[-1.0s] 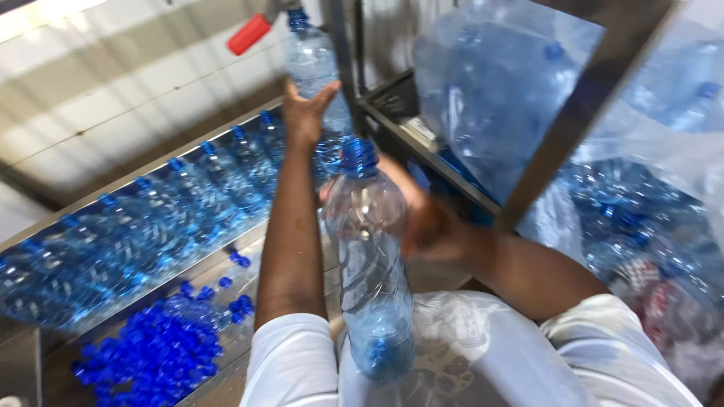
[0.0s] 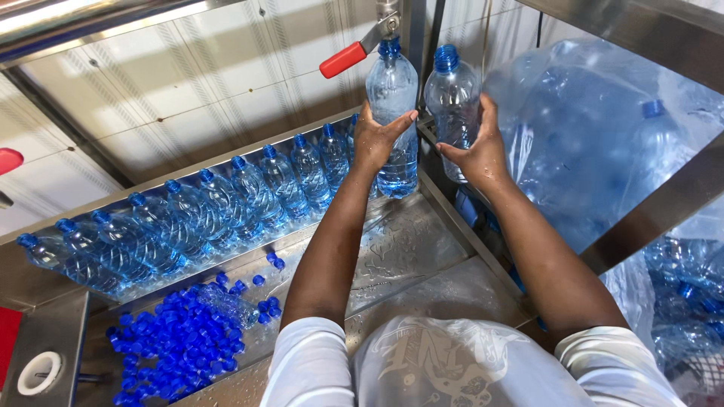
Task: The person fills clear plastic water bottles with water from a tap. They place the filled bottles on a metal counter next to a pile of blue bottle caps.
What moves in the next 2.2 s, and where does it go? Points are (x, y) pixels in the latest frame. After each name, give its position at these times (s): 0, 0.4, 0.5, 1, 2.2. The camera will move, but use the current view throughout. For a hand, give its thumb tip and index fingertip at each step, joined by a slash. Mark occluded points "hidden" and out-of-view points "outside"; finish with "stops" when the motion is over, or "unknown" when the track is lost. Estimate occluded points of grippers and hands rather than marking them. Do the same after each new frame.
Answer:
clear plastic bottle with blue neck: (394, 115) (383, 125) (376, 130) (359, 132) (394, 207)
clear plastic bottle with blue neck: (455, 113) (440, 103) (432, 104) (416, 112) (394, 104)
left hand: (421, 116)/(387, 103) (411, 127)/(376, 113) (404, 135)/(369, 118) (384, 141)/(345, 119) (422, 222)/(376, 172)
right hand: (436, 149)/(478, 96) (431, 137)/(458, 77) (427, 137)/(450, 78) (407, 148)/(430, 90) (393, 166)/(419, 127)

